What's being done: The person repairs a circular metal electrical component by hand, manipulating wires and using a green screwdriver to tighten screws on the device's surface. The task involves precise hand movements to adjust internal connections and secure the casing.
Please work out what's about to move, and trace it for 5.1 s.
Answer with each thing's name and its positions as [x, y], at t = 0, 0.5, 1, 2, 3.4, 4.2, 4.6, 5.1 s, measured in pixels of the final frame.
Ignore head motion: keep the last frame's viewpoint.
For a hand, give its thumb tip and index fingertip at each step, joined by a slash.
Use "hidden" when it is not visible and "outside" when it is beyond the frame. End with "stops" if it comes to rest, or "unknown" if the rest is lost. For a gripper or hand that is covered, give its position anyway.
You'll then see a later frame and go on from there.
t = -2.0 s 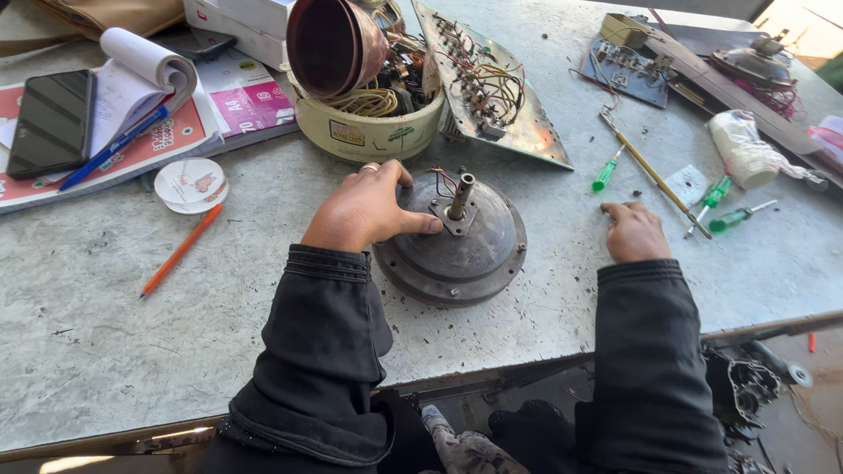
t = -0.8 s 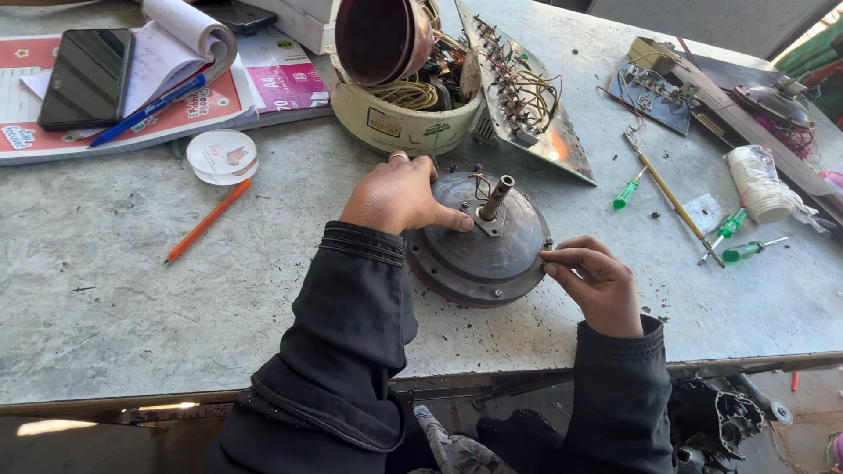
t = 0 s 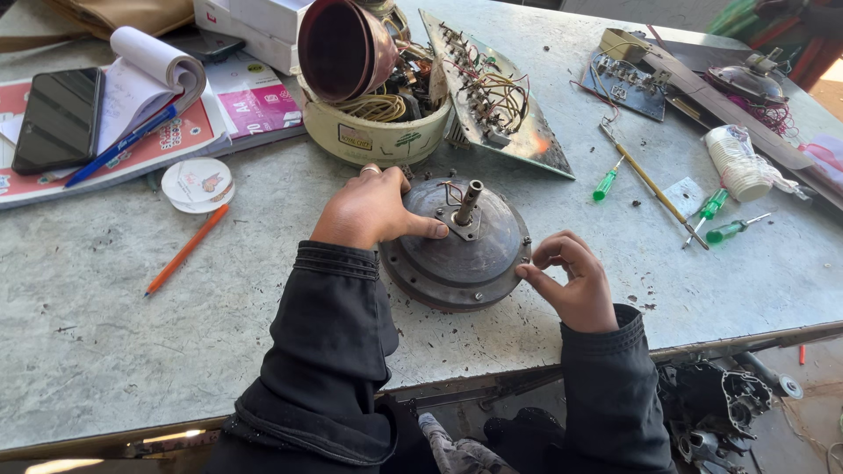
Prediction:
left hand: [446, 238]/[401, 186] [445, 240]/[401, 186] [445, 237]/[402, 187] [409, 191]/[386, 173] [432, 229]/[416, 185] [433, 226]/[417, 180] [424, 221]/[407, 180] [421, 225]/[395, 202]
right hand: [522, 273]/[527, 258] [520, 269]/[533, 266] [566, 242]/[567, 244] [649, 200]/[641, 186] [537, 257]/[535, 246] [539, 259]/[540, 251] [532, 254]/[531, 242] [524, 241]/[522, 232]

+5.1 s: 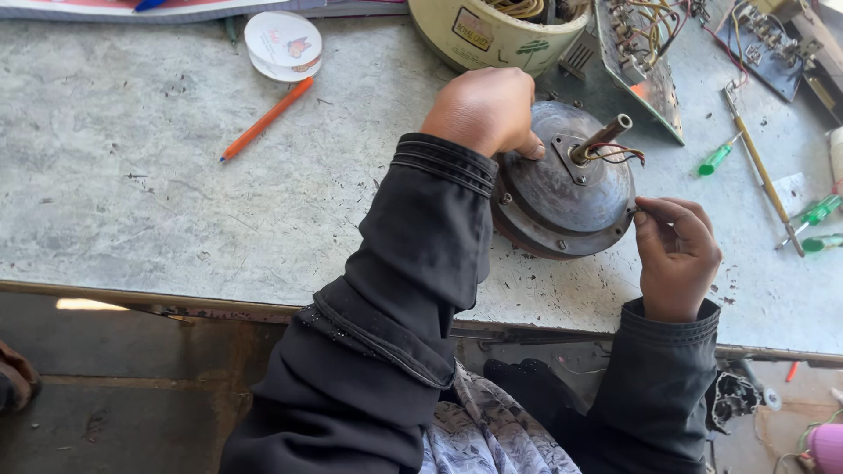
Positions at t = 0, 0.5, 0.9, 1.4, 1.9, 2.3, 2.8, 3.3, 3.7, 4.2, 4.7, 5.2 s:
round metal fan motor: [566, 178] [579, 175] [571, 184] [575, 183] [576, 177] [571, 183] [574, 185] [573, 184] [571, 186] [577, 187] [582, 188] [594, 193]
metal panel with switches and wires: [641, 53] [641, 53] [641, 53] [641, 53] [641, 53] [641, 53] [641, 53] [641, 53] [662, 28] [666, 10] [678, 22] [678, 22]
left hand: [536, 158]/[511, 121] [551, 151]/[534, 113] [549, 151]/[535, 114] [549, 158]/[533, 120] [546, 149]/[532, 105] [546, 162]/[535, 103] [552, 161]/[547, 103] [548, 160]/[545, 104] [545, 161]/[538, 107] [555, 159]/[545, 102] [580, 167]/[569, 103] [605, 201]/[604, 143]
right hand: [640, 213]/[642, 202] [644, 215]/[648, 204] [634, 214]/[635, 208] [639, 215]/[642, 205] [644, 209]/[654, 205] [652, 216]/[655, 205] [655, 227]/[660, 210] [661, 216]/[666, 208] [666, 146]/[663, 123] [651, 111]/[641, 91] [666, 134]/[663, 120] [639, 166]/[633, 151]

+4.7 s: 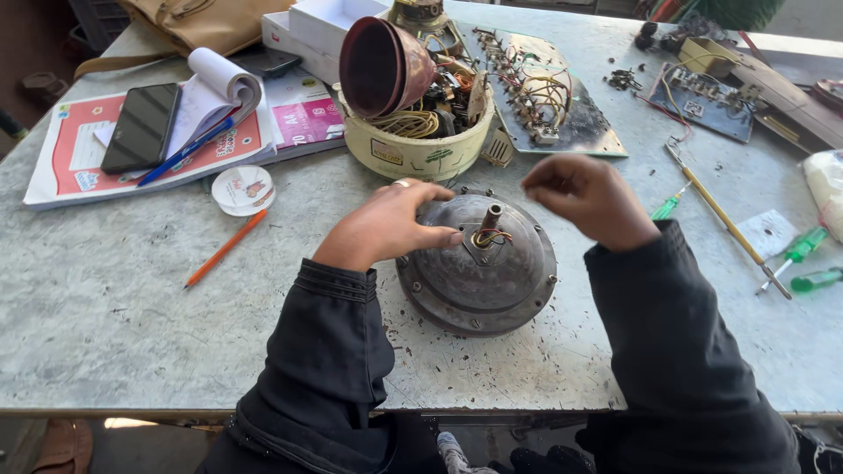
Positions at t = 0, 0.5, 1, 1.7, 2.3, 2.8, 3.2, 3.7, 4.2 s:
left hand: [458, 247]/[446, 195] [487, 271]/[481, 219] [487, 269]/[485, 225] [487, 270]/[478, 229] stops
right hand: [532, 197]/[526, 187] [511, 233]/[500, 221] [512, 236]/[504, 224] [512, 233]/[507, 218] [505, 231]/[513, 224] [515, 234]/[504, 227] [503, 231]/[515, 224] stops

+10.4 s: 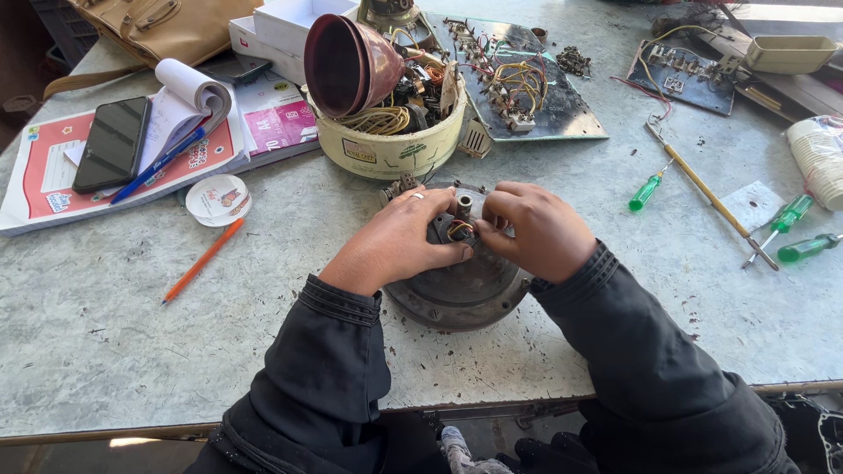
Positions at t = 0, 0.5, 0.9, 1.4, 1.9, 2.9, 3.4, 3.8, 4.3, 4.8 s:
green screwdriver with yellow collar: [649, 186] [649, 186] [649, 186] [649, 186] [649, 186] [638, 200] [635, 177] [560, 165] [521, 177] [514, 182]
left hand: [468, 257]/[454, 215] [466, 255]/[455, 213] [465, 256]/[455, 218] [466, 256]/[455, 216] [466, 256]/[451, 211] [465, 245]/[458, 219] [461, 248]/[458, 195] [455, 245]/[455, 202] [456, 249]/[455, 204] [453, 254]/[456, 209]
right hand: [479, 227]/[490, 221] [479, 226]/[490, 218] [481, 227]/[486, 216] [484, 228]/[484, 217] [484, 220]/[483, 211] [653, 191]/[629, 183] [631, 181]/[630, 171] [590, 139]/[599, 114] [554, 158]/[563, 128] [549, 164]/[550, 118]

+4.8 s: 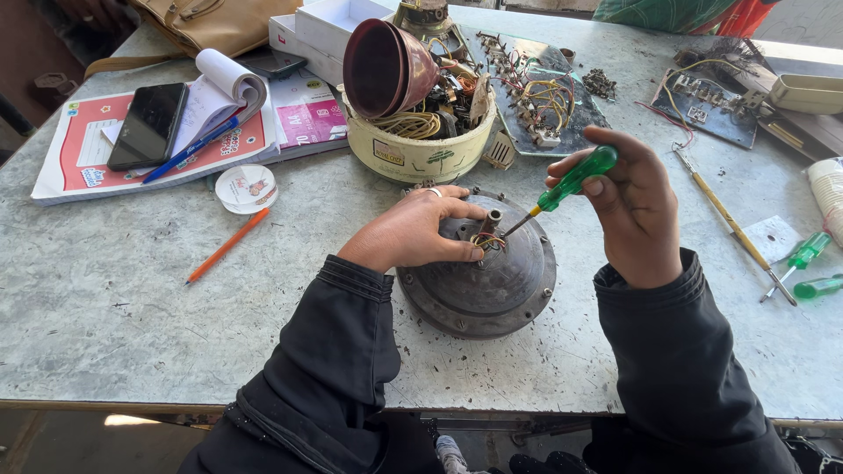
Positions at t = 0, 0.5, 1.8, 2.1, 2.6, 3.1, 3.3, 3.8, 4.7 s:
green screwdriver with yellow collar: [560, 192] [553, 186] [549, 204] [549, 205] [548, 204] [544, 204] [547, 201] [552, 201] [542, 204]
left hand: [479, 260]/[484, 217] [474, 260]/[485, 216] [466, 229]/[449, 209] [471, 228]/[483, 207] [477, 244]/[487, 218] [475, 242]/[489, 219] [474, 242]/[486, 220] [476, 243]/[491, 221] [483, 248]/[490, 221]
right hand: [586, 180]/[591, 136] [562, 171]/[586, 134] [554, 188]/[604, 149] [552, 191]/[606, 154] [553, 193]/[600, 153] [554, 193]/[590, 144] [557, 191]/[595, 139] [566, 193]/[591, 144] [568, 198]/[585, 147]

